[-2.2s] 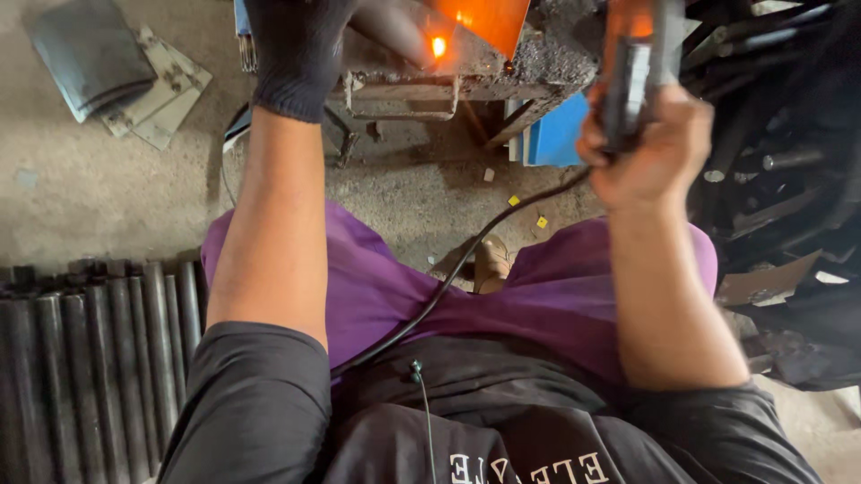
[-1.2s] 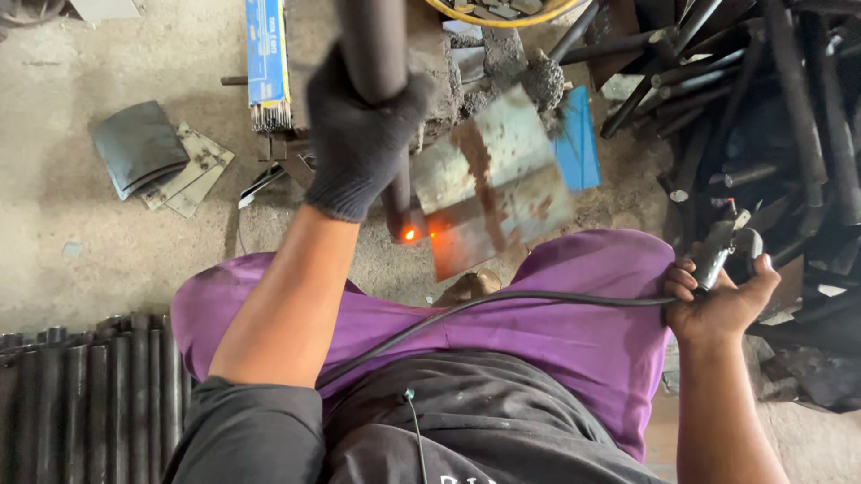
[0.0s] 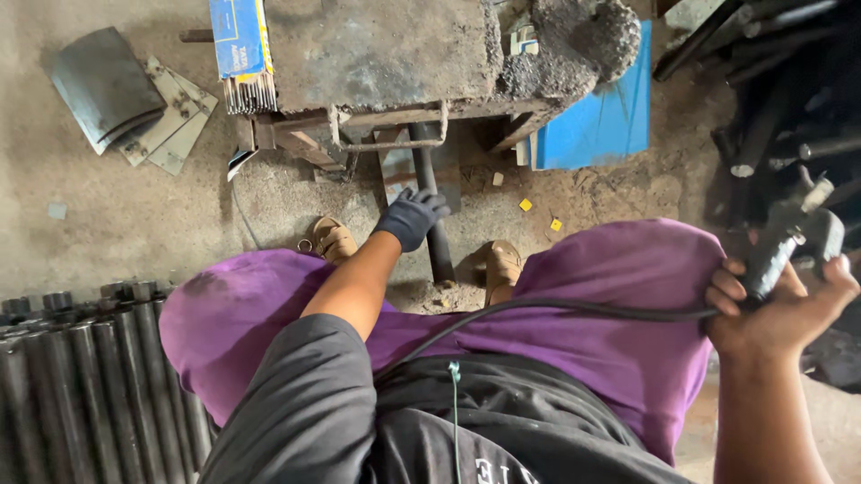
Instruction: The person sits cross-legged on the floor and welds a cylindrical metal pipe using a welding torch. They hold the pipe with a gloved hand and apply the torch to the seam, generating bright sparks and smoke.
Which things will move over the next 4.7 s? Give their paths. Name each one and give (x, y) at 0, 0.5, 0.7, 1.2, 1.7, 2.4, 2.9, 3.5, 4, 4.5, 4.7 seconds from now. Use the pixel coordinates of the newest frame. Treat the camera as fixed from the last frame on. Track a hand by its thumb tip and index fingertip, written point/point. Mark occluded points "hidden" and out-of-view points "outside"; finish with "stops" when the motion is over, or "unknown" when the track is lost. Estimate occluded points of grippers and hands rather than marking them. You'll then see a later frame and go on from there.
steel pipe with welded plate: (426, 191) (421, 172) (419, 172) (419, 176) (426, 174) (418, 169) (418, 171) (420, 173) (422, 174) (416, 160) (414, 163)
welding electrode holder with cable: (783, 249) (666, 168) (623, 168) (608, 146) (631, 148) (644, 153) (653, 153) (650, 152) (656, 152) (692, 155) (682, 161)
left hand: (423, 225)/(445, 212) (453, 253)/(440, 239) (449, 251)/(447, 247) (452, 251)/(438, 250) (451, 232)/(445, 232) (452, 219)/(435, 213) (451, 274)/(476, 245) (451, 270)/(477, 242) (420, 213)/(387, 143) (463, 272)/(455, 200) (450, 290)/(459, 222)
right hand: (846, 266)/(756, 250) (721, 158)/(652, 154) (656, 156)/(609, 160) (632, 135)/(600, 145) (659, 139)/(620, 151) (702, 140)/(628, 151) (714, 140)/(634, 147) (707, 140)/(633, 148) (709, 141)/(642, 150) (764, 178)/(677, 162) (734, 175)/(664, 169)

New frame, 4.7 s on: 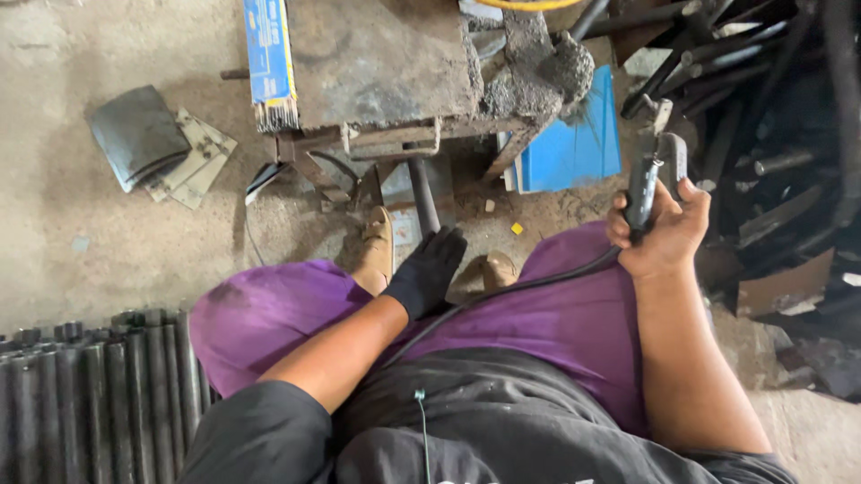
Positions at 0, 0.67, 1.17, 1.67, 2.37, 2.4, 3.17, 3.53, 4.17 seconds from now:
steel pipe with welded plate: (422, 196) (427, 198) (427, 199) (425, 209) (435, 210) (438, 207) (443, 195) (452, 177) (424, 149)
welding electrode holder with cable: (647, 177) (639, 174) (636, 174) (646, 180) (658, 190) (661, 193) (656, 178) (656, 194) (685, 227)
left hand: (458, 310)/(464, 246) (452, 314)/(466, 253) (454, 292)/(473, 256) (387, 252)/(368, 196) (436, 203)/(443, 193) (439, 200)/(443, 190) unknown
right hand: (689, 184)/(634, 186) (684, 173)/(623, 169) (681, 170)/(623, 167) (690, 176)/(638, 183) (703, 186)/(652, 192) (705, 188)/(654, 193) (719, 178)/(638, 178) (703, 182)/(641, 193) (735, 221)/(670, 225)

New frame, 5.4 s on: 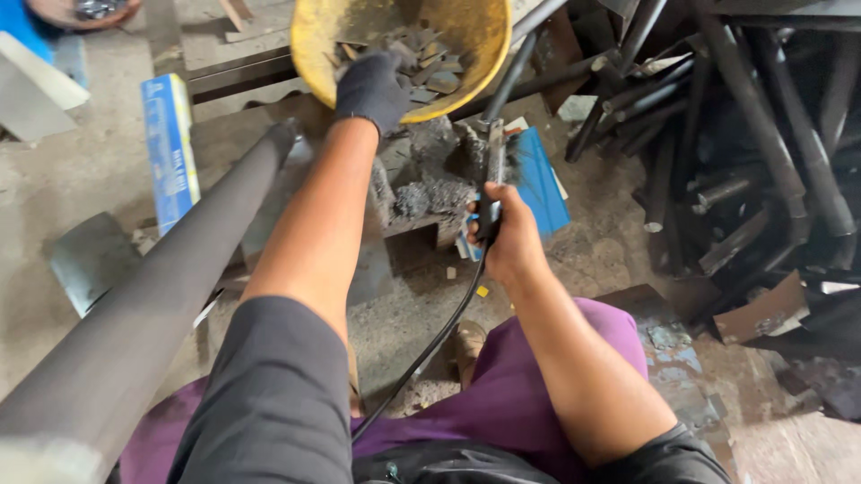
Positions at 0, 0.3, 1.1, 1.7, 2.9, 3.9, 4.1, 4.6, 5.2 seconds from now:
welding electrode holder with cable: (492, 181) (504, 175) (503, 175) (417, 239) (421, 235) (468, 217) (476, 221) (500, 224) (491, 245)
small flat metal piece: hidden hidden (394, 166) (301, 259) (299, 273) (267, 301) (209, 280) hidden hidden
left hand: (402, 78)/(405, 66) (396, 69)/(406, 57) (387, 178)/(386, 164) (304, 274)/(306, 271) (305, 289)/(306, 290) (260, 296)/(258, 290) (211, 292)/(209, 284) (130, 281)/(138, 287) (187, 252)/(188, 261)
right hand: (495, 186)/(486, 193) (510, 192)/(499, 192) (501, 201)/(487, 187) (414, 267)/(430, 244) (426, 263)/(440, 246) (475, 214)/(464, 222) (485, 216)/(467, 218) (519, 244)/(495, 221) (506, 266)/(483, 232)

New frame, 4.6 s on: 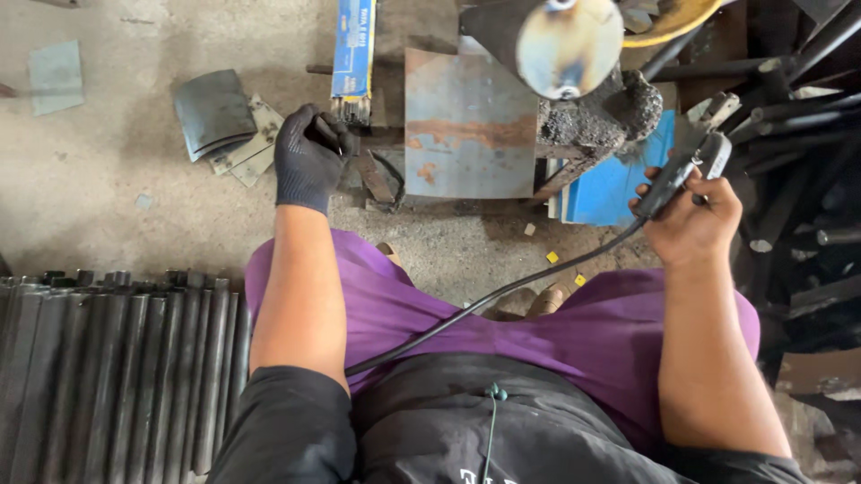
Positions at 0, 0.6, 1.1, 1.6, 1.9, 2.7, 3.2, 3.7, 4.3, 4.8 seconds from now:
welding electrode holder with cable: (683, 161) (659, 183) (658, 175) (630, 172) (629, 177) (554, 184) (562, 190) (569, 186) (676, 216) (693, 211)
welding electrode rod: hidden hidden (344, 112) (342, 170) (347, 146) (362, 220) (413, 226) (413, 212) (511, 174) (511, 156)
left hand: (308, 110)/(312, 119) (348, 110)/(341, 120) (342, 131)/(337, 135) (236, 170)/(233, 167) (354, 155)/(342, 159) (438, 177)/(438, 162) (503, 186)/(502, 173) (500, 188)/(503, 171) (472, 189)/(474, 194) (490, 226)/(481, 224)
right hand: (701, 183)/(676, 159) (670, 205)/(651, 170) (664, 201)/(647, 177) (626, 199)/(623, 166) (625, 202)/(623, 169) (542, 209)/(543, 179) (551, 215)/(550, 193) (552, 216)/(555, 180) (654, 246)/(664, 192) (664, 244)/(682, 183)

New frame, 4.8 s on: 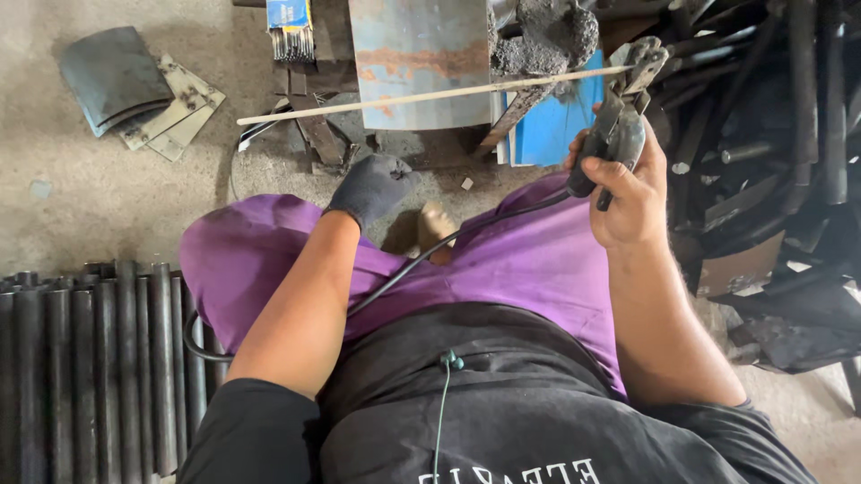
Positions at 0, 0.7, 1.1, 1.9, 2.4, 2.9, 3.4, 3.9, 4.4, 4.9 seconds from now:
welding electrode holder with cable: (612, 132) (607, 135) (625, 136) (634, 142) (625, 128) (618, 135) (659, 142) (704, 178) (617, 165) (581, 182)
welding electrode rod: (433, 95) (430, 111) (444, 111) (454, 94) (436, 82) (433, 120) (464, 110) (567, 66) (521, 129) (495, 163)
small flat metal piece: hidden hidden hidden hidden hidden hidden hidden (443, 149) (468, 118) (435, 109)
left hand: (418, 177)/(409, 177) (413, 171)/(401, 170) (427, 173)/(414, 179) (427, 210)/(409, 209) (399, 210)/(384, 211) (407, 201)/(408, 203) (425, 148)/(430, 148) (448, 158)/(452, 152) (464, 124)/(466, 97) (431, 93)/(432, 100)
right hand: (590, 166)/(601, 106) (584, 174)/(595, 118) (600, 178)/(614, 120) (615, 178)/(621, 122) (608, 165)/(613, 107) (597, 178)/(604, 116) (631, 186)/(646, 124) (690, 197)/(692, 148) (592, 204)/(607, 155) (554, 219)/(561, 170)

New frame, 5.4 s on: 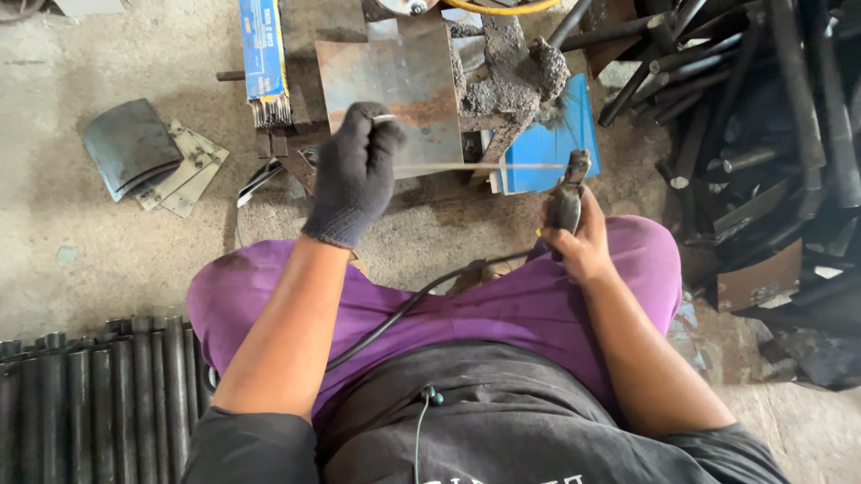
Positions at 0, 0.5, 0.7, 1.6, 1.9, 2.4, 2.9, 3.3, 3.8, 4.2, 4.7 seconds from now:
welding electrode holder with cable: (568, 199) (618, 140) (565, 122) (506, 170) (505, 157) (503, 169) (549, 147) (565, 146) (564, 153) (561, 167) (568, 164)
welding electrode rod: (478, 167) (571, 53) (536, 41) (472, 107) (469, 78) (458, 90) (532, 65) (545, 44) (518, 27) (493, 10) (527, 45)
small flat metal piece: (383, 118) (311, 109) (314, 113) (323, 123) (327, 124) (320, 127) hidden hidden hidden (366, 45) (372, 47)
left hand: (389, 116)/(390, 120) (318, 113)/(324, 114) (327, 121)/(324, 116) (331, 136)/(333, 141) (333, 136)/(333, 139) (332, 135)/(334, 138) (349, 104)/(346, 96) (355, 117)/(350, 105) (368, 67)/(358, 51) (380, 57)/(372, 45) (384, 60)/(376, 48)
right hand: (546, 231)/(554, 191) (583, 153)/(611, 138) (522, 139)/(564, 115) (468, 188)/(509, 155) (475, 173)/(518, 144) (467, 184)/(512, 151) (511, 154)/(547, 134) (549, 142)/(559, 130) (555, 149)/(561, 142) (564, 150)/(564, 131) (559, 158)/(566, 143)

